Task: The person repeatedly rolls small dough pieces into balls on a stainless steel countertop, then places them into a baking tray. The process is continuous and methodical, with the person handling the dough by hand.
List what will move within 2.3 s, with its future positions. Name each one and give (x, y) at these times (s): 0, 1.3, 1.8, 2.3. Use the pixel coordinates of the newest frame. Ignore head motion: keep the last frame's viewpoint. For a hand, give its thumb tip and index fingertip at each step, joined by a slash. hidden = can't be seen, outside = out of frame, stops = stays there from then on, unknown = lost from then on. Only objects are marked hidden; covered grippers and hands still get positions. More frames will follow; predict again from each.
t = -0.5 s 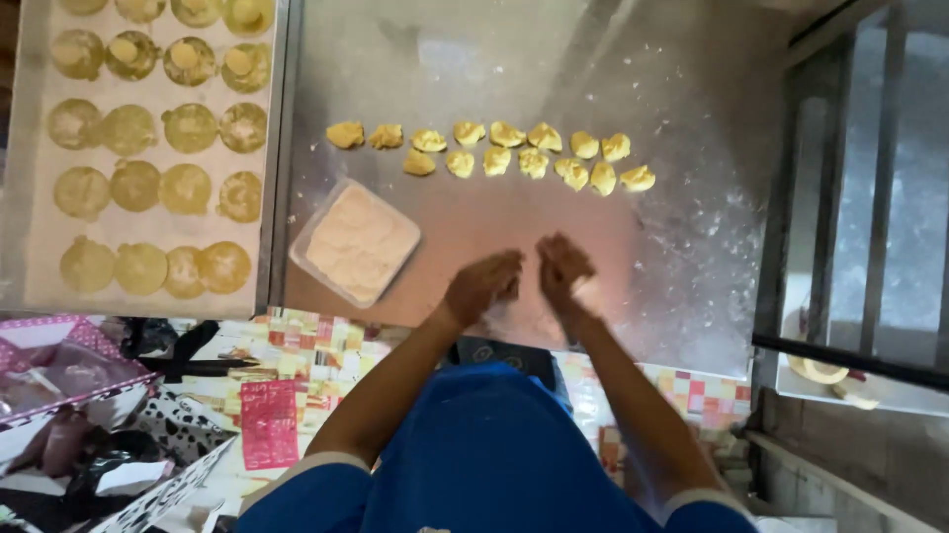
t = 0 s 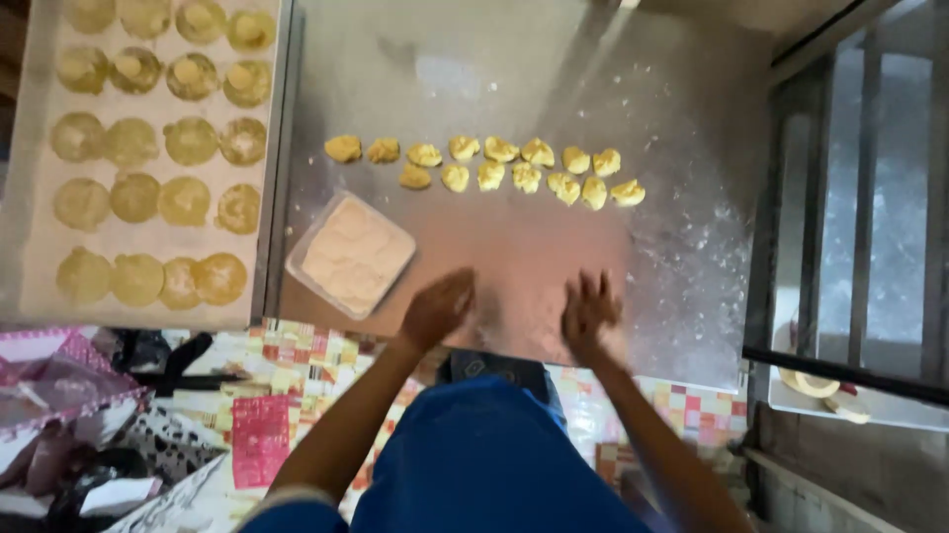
small pale dough ball: hidden (492, 292) (477, 319) (484, 308)
left hand: (483, 300)/(483, 282) (504, 294)/(508, 277) (490, 307)/(496, 289) (491, 304)/(505, 288)

